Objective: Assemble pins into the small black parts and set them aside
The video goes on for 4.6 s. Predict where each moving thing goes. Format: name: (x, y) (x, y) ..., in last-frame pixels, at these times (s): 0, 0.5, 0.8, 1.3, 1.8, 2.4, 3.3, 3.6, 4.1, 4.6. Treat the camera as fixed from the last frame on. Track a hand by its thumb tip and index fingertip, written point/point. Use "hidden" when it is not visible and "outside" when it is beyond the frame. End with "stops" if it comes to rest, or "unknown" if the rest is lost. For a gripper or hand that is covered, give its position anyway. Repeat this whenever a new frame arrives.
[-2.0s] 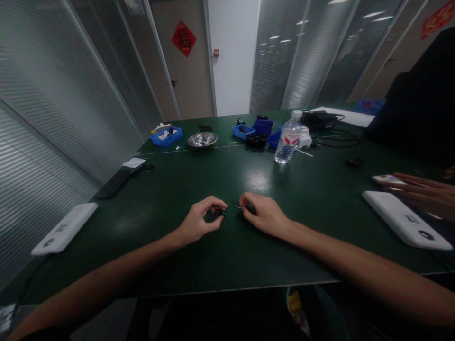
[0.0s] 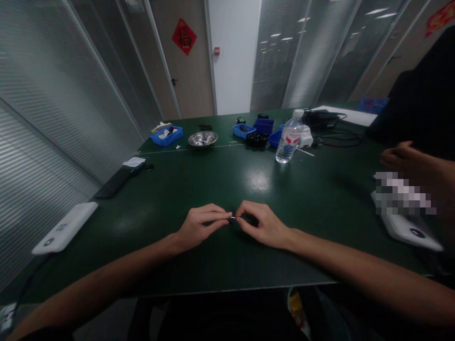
small black plastic part: (227, 220) (228, 224) (228, 224) (226, 225) (226, 225) (226, 225) (219, 222) (214, 213) (212, 213) (215, 216)
left hand: (226, 224)/(234, 215) (228, 228)/(237, 219) (228, 227)/(237, 216) (227, 220)/(237, 214) (222, 213)/(229, 210) (223, 213)/(227, 212) (219, 226)/(225, 221) (212, 216)/(221, 209) (205, 207)/(219, 200) (212, 219)/(221, 218)

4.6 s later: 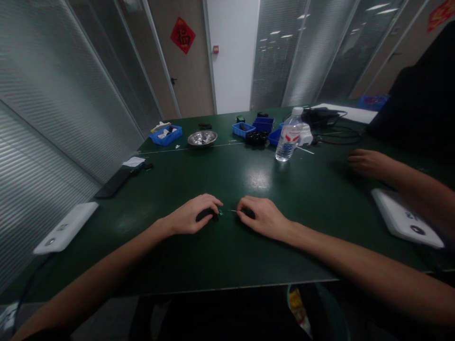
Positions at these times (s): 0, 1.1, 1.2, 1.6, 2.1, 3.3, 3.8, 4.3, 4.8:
left hand: (211, 218)/(221, 217) (127, 189)/(130, 186) unknown

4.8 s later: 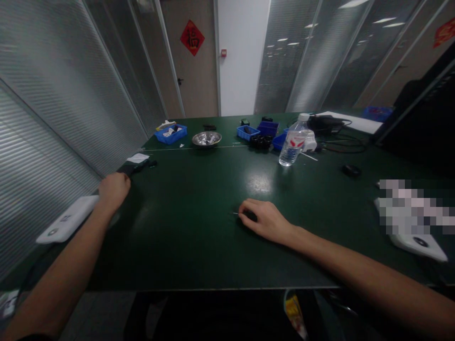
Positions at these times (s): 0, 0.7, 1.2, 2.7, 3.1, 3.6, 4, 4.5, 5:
left hand: (131, 179)/(127, 183) (135, 178)/(127, 183) (131, 180)/(128, 181) (227, 214)/(234, 207) (229, 214)/(234, 210) (229, 216)/(236, 212) stops

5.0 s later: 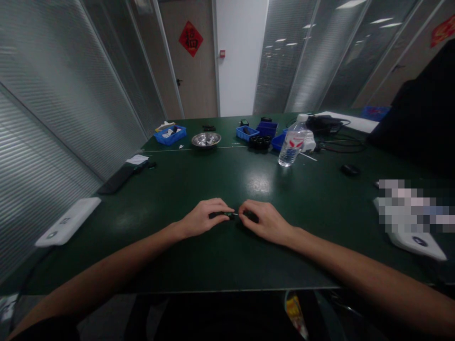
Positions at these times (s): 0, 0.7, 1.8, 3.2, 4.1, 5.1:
left hand: (229, 219)/(238, 213) (227, 210)/(233, 211) (228, 214)/(235, 213) (227, 224)/(233, 217) (231, 225)/(236, 216) (233, 227)/(240, 211)

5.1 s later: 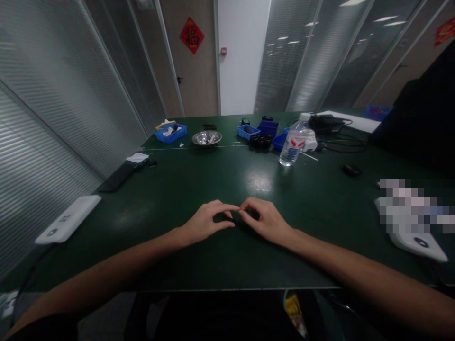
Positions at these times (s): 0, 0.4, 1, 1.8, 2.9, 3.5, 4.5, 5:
small black plastic part: (230, 219) (231, 220) (231, 220) (231, 220) (191, 189) hidden hidden hidden
left hand: (234, 227)/(240, 210) (235, 224)/(243, 212) (227, 212)/(236, 207) (220, 210)/(231, 202) (188, 192)/(193, 188) (133, 182)/(134, 178) stops

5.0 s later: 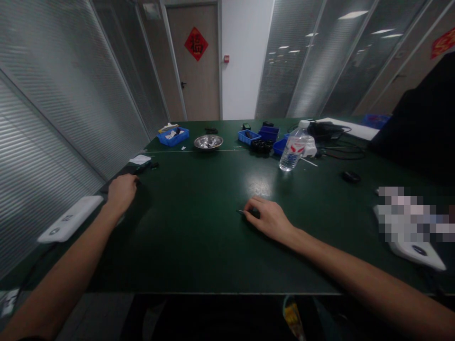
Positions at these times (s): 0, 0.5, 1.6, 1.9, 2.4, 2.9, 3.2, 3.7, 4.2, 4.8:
small black plastic part: hidden hidden hidden hidden hidden hidden hidden hidden (164, 184) (225, 213)
left hand: (137, 183)/(139, 181) (137, 183)/(139, 182) (136, 183)/(139, 183) (137, 182)/(139, 180) (138, 183)/(141, 180) (139, 181)/(140, 180) (139, 180)/(139, 182) (136, 180)/(134, 184) (162, 186)/(165, 185) (231, 219)/(235, 212)

